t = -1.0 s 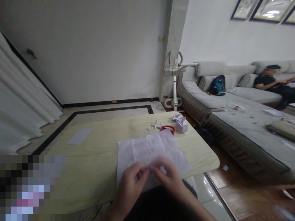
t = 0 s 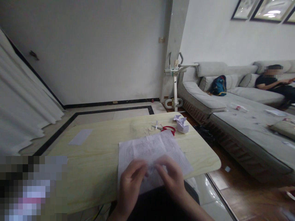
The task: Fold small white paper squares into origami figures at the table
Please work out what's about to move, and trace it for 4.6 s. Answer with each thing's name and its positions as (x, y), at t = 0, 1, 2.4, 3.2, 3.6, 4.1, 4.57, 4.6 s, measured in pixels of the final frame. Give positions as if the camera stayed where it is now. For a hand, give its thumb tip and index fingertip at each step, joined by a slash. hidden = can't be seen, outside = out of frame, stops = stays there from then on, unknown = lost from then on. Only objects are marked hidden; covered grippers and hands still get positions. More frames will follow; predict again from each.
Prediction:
left hand: (147, 165)/(149, 167) (142, 161)/(144, 162) (145, 163)/(146, 173) (149, 169)/(147, 172) (148, 168)/(147, 175) (146, 167)/(144, 167) (147, 166)/(144, 177) (147, 166)/(144, 177)
right hand: (157, 165)/(156, 169) (158, 165)/(157, 170) (152, 165)/(153, 169) (153, 173)/(155, 176) (150, 170)/(151, 183) (150, 169)/(152, 178) (150, 166)/(151, 178) (150, 166)/(151, 178)

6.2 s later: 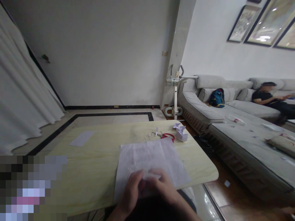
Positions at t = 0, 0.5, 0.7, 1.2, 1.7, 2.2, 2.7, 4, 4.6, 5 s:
left hand: (143, 171)/(144, 175) (146, 172)/(146, 176) (146, 171)/(145, 179) (147, 171)/(149, 174) (146, 170)/(145, 181) (144, 168)/(144, 183) (144, 167)/(145, 184) (145, 174)/(143, 172) (143, 174)/(141, 171) (142, 180)/(141, 176)
right hand: (148, 178)/(150, 174) (149, 176)/(150, 173) (150, 173)/(149, 179) (150, 173)/(151, 181) (152, 170)/(154, 181) (154, 165)/(155, 181) (155, 166)/(153, 182) (149, 173)/(145, 185) (149, 174)/(150, 178) (150, 175)/(151, 177)

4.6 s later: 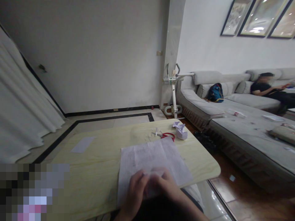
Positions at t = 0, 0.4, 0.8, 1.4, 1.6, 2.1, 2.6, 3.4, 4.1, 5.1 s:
left hand: (145, 175)/(144, 172) (144, 181)/(143, 177) (143, 181)/(142, 176) (151, 178)/(149, 188) (147, 175)/(145, 187) (150, 174)/(146, 184) (146, 170)/(148, 176) (150, 175)/(152, 169) (150, 173)/(151, 172) (144, 180)/(150, 176)
right hand: (151, 175)/(152, 179) (152, 176)/(153, 178) (153, 176)/(154, 179) (154, 176)/(159, 186) (153, 174)/(158, 187) (155, 172)/(159, 187) (153, 177)/(150, 178) (156, 172)/(154, 172) (156, 168)/(154, 174) (156, 178)/(152, 177)

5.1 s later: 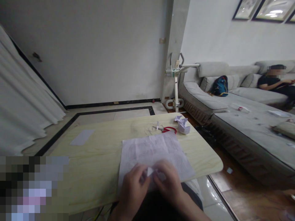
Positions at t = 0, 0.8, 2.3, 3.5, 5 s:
small white folded paper: (151, 172) (154, 181) (154, 174) (152, 170) (154, 171)
left hand: (145, 174)/(150, 170) (147, 177)/(152, 176) (149, 172)/(151, 180) (149, 171)/(154, 174) (151, 173)/(151, 177)
right hand: (157, 172)/(153, 172) (160, 176)/(155, 176) (157, 172)/(155, 176) (156, 174)/(156, 174) (155, 170)/(162, 181)

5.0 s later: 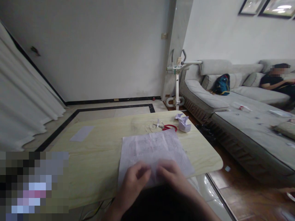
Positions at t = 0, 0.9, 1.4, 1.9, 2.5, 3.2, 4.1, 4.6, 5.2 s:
small white folded paper: (154, 168) (153, 163) (153, 162) (153, 162) (154, 163) (153, 164) stops
left hand: (151, 170)/(151, 174) (149, 164)/(150, 167) (149, 163)/(151, 165) (148, 164)/(152, 167) (147, 165)/(150, 167) (146, 168)/(150, 170) (148, 168)/(152, 162) stops
right hand: (156, 168)/(162, 178) (154, 164)/(157, 168) (153, 164)/(158, 171) (153, 165)/(156, 169) (154, 165)/(160, 169) (152, 167)/(158, 171) (155, 168)/(159, 170) (155, 169)/(158, 172) (155, 168)/(155, 170)

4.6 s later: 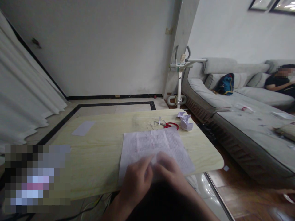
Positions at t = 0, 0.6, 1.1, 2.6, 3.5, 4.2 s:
small white folded paper: (154, 161) (153, 162) (152, 168) (153, 174) (154, 176) (152, 162)
left hand: (148, 166)/(155, 157) (148, 164)/(152, 157) (152, 166)/(154, 161) (157, 173)/(158, 174) (158, 174)/(157, 178) (151, 168)/(151, 163)
right hand: (155, 165)/(159, 168) (156, 165)/(156, 167) (156, 170)/(152, 168) (156, 181)/(152, 176) (156, 180)/(152, 177) (157, 166)/(159, 170)

